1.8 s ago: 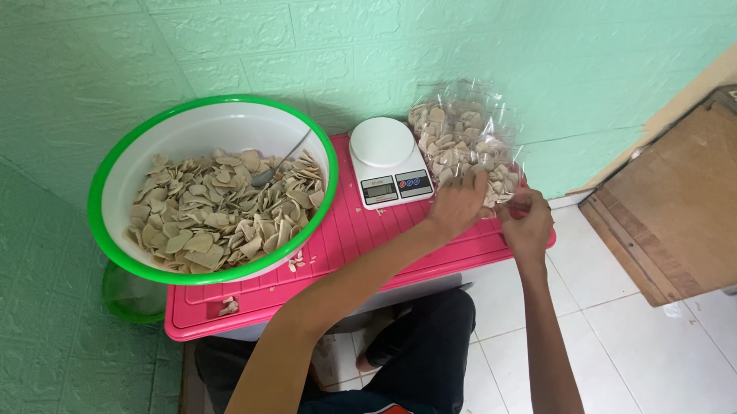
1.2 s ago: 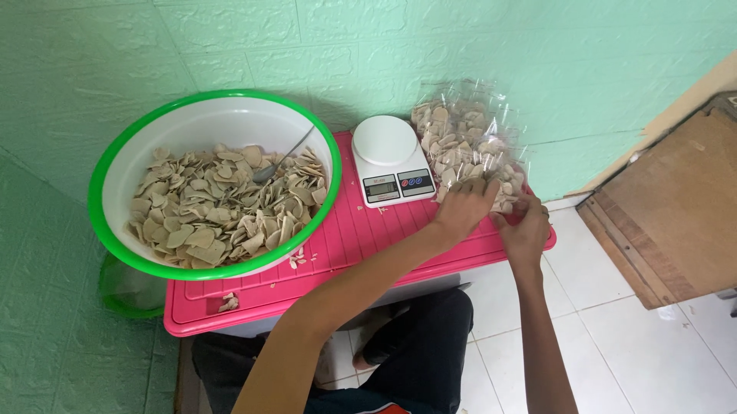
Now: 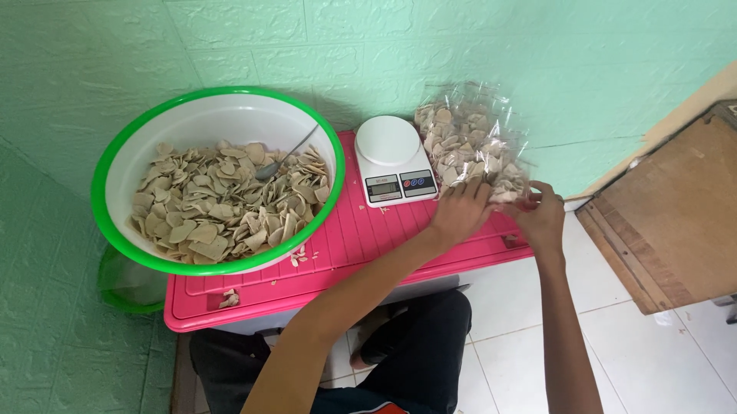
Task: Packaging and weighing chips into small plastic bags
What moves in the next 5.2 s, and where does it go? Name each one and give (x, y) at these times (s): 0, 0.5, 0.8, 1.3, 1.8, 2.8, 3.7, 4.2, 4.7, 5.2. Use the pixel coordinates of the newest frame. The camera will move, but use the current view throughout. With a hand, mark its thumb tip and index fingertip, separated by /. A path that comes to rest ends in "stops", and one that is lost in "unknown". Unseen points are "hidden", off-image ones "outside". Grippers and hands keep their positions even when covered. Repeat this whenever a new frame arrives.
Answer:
clear bag filled with chips: (507, 184) (507, 191) (506, 192) (489, 195) stops
small clear plastic bag: hidden hidden hidden hidden hidden (115, 257) outside (147, 120) (199, 118) (206, 125)
left hand: (497, 207)/(484, 195) (491, 205)/(481, 196) (492, 203)/(483, 198) (370, 127)/(361, 104) outside (96, 278)/(92, 273) outside (126, 119)/(128, 81) (176, 137)/(191, 113) (177, 149)/(182, 138)
right hand: (495, 208)/(528, 184) (497, 204)/(528, 182) (505, 202)/(541, 176) (373, 107)/(378, 90) outside (132, 268)/(138, 268) outside (162, 111)/(142, 66) (206, 97)/(207, 65) (205, 107)/(210, 104)

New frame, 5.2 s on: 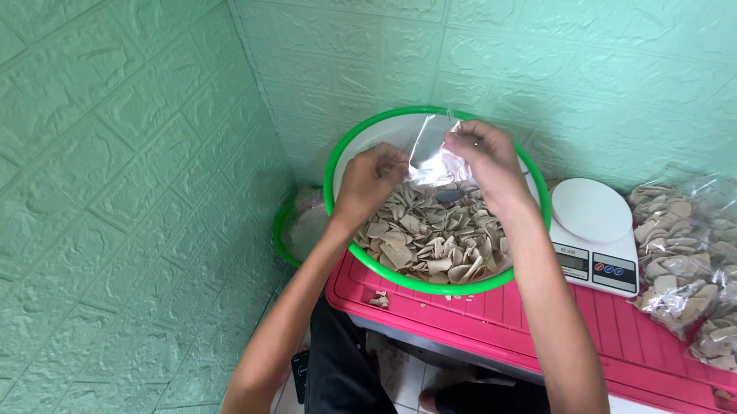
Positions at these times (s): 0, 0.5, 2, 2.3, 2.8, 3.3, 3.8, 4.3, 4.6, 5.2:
small clear plastic bag: (435, 152) (431, 151) (429, 172) (429, 176) (429, 195) (433, 179) (427, 191) (424, 182) (394, 147) (378, 137)
left hand: (402, 165)/(410, 156) (398, 161)/(393, 143) (409, 167)/(427, 176) (416, 168)/(440, 171) (420, 185)/(449, 158) (418, 200)/(439, 155) (419, 206)/(453, 162) (416, 217)/(438, 173) (398, 176)/(399, 145) (390, 158)/(385, 143)
right hand: (443, 136)/(447, 134) (443, 145)/(445, 141) (418, 176)/(417, 168) (415, 182)/(410, 177) (413, 210)/(417, 209) (416, 204)/(421, 204) (421, 208)/(422, 204) (422, 200)/(410, 206) (455, 146)/(445, 141) (467, 181)/(470, 175)

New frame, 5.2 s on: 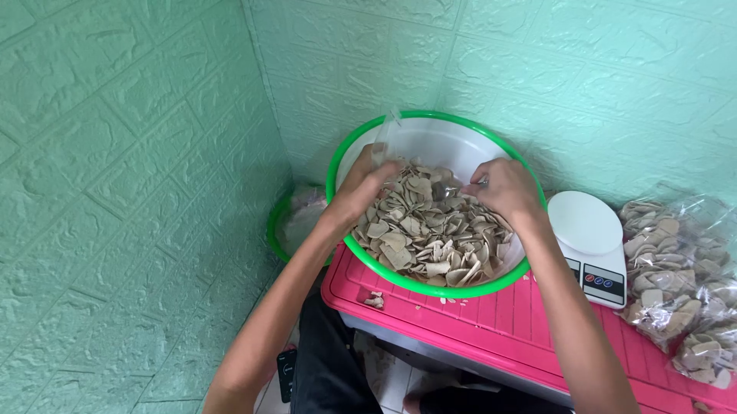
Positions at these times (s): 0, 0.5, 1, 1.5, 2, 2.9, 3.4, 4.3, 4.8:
small clear plastic bag: (386, 140) (395, 148) (401, 154) (397, 151) (392, 151) (403, 166) (386, 162) (369, 149) (379, 153)
metal spoon: (465, 186) (462, 174) (476, 173) (466, 188) (461, 178) (459, 150) (466, 145) (460, 181) (471, 138)
left hand: (397, 161)/(392, 147) (398, 170)/(406, 164) (401, 191)/(400, 152) (399, 184)/(398, 153) (400, 187)/(390, 155) (408, 200)/(413, 167) (393, 179)/(399, 152) (391, 176)/(379, 149) (392, 186)/(390, 165)
right hand: (468, 188)/(471, 183) (465, 174)/(465, 157) (479, 166)/(471, 169) (474, 174)/(461, 181) (489, 160)/(475, 164) (484, 120)/(468, 126) (484, 122)/(477, 125) (472, 162)/(459, 173) (516, 116)/(498, 121)

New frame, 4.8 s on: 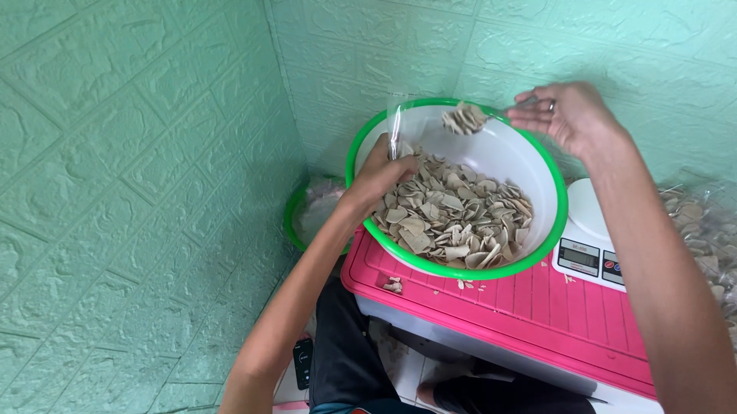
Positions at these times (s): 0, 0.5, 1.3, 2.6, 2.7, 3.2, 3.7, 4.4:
small clear plastic bag: (402, 133) (412, 136) (404, 135) (421, 143) (414, 139) (418, 136) (409, 139) (405, 140)
metal spoon: (497, 113) (464, 90) (483, 160) (475, 93) (455, 87) (498, 128) (476, 170) (485, 139)
left hand: (415, 165)/(412, 146) (426, 173)/(425, 139) (426, 164)/(416, 136) (431, 175)/(427, 145) (427, 175)/(430, 145) (422, 168)/(422, 151) (425, 142)/(417, 137) (422, 165)/(413, 133)
right hand: (539, 94)/(520, 101) (484, 65)/(464, 83) (498, 140)/(487, 152) (497, 70)/(480, 82) (479, 67)/(462, 75) (518, 109)/(505, 115) (484, 151)/(476, 164) (520, 121)/(504, 127)

